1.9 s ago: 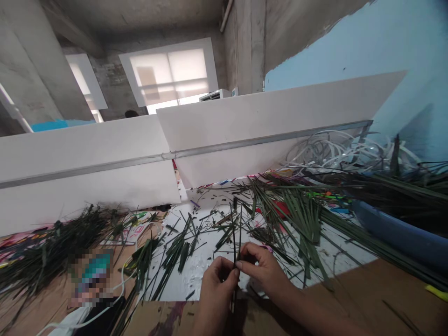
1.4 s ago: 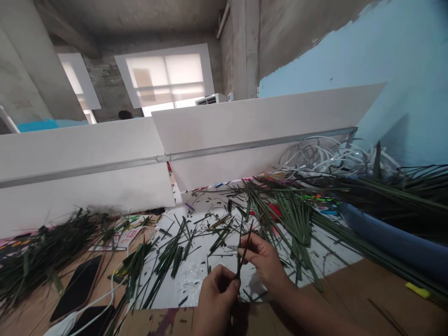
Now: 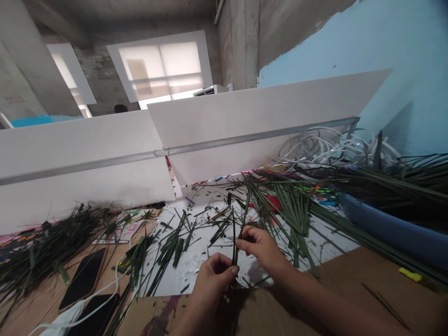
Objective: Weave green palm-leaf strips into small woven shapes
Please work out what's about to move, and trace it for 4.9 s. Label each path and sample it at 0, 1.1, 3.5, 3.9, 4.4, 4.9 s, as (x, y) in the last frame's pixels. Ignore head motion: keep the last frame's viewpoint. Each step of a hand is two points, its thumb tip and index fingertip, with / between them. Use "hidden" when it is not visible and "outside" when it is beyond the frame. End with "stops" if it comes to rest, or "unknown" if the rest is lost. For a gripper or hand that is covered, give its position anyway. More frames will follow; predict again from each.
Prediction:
green palm-leaf strip: (234, 257) (237, 261) (217, 231) (216, 245) (221, 246) (225, 241)
narrow green palm-leaf piece: (242, 229) (249, 225) (294, 156) hidden hidden hidden
left hand: (242, 267)/(232, 270) (247, 272)/(231, 275) (220, 237)/(221, 239) (220, 245)/(219, 254) (222, 253)/(219, 258) (226, 256)/(223, 259)
right hand: (234, 242)/(242, 245) (239, 229)/(250, 237) (283, 190)/(287, 189) (216, 240)/(221, 238) (219, 250)/(225, 250) (224, 242)/(228, 242)

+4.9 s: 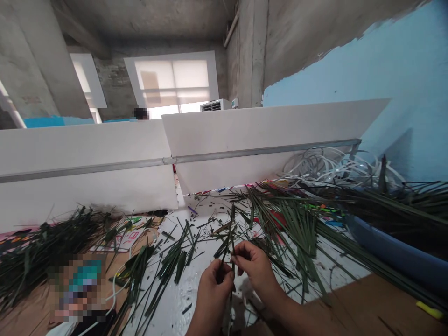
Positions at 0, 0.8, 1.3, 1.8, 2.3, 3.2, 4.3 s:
green palm-leaf strip: (233, 257) (252, 265) (231, 263) (239, 266) (238, 266) (235, 258) (234, 261)
left hand: (233, 274)/(230, 277) (248, 289)/(243, 292) (234, 272)/(229, 278) (243, 280)/(236, 281) (240, 284)/(235, 285) (237, 276)/(232, 280) (242, 271)/(232, 276)
right hand: (232, 258)/(236, 258) (259, 222)/(263, 225) (231, 267)/(235, 266) (239, 250)/(243, 254) (242, 241)/(244, 242) (234, 261)/(238, 261) (234, 259)/(238, 260)

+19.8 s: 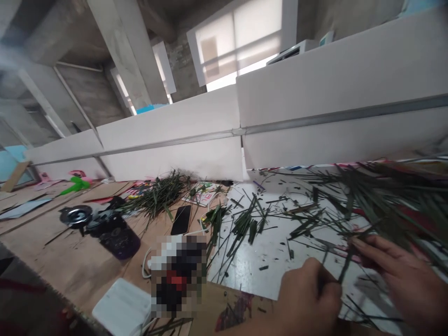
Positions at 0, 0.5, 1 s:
green palm-leaf strip: (344, 271) (318, 254) (318, 254)
left hand: (327, 288)/(332, 290) (320, 259)/(314, 272) (319, 254)/(311, 268)
right hand: (349, 237)/(344, 242) (318, 254)/(315, 257) (321, 253)/(314, 250)

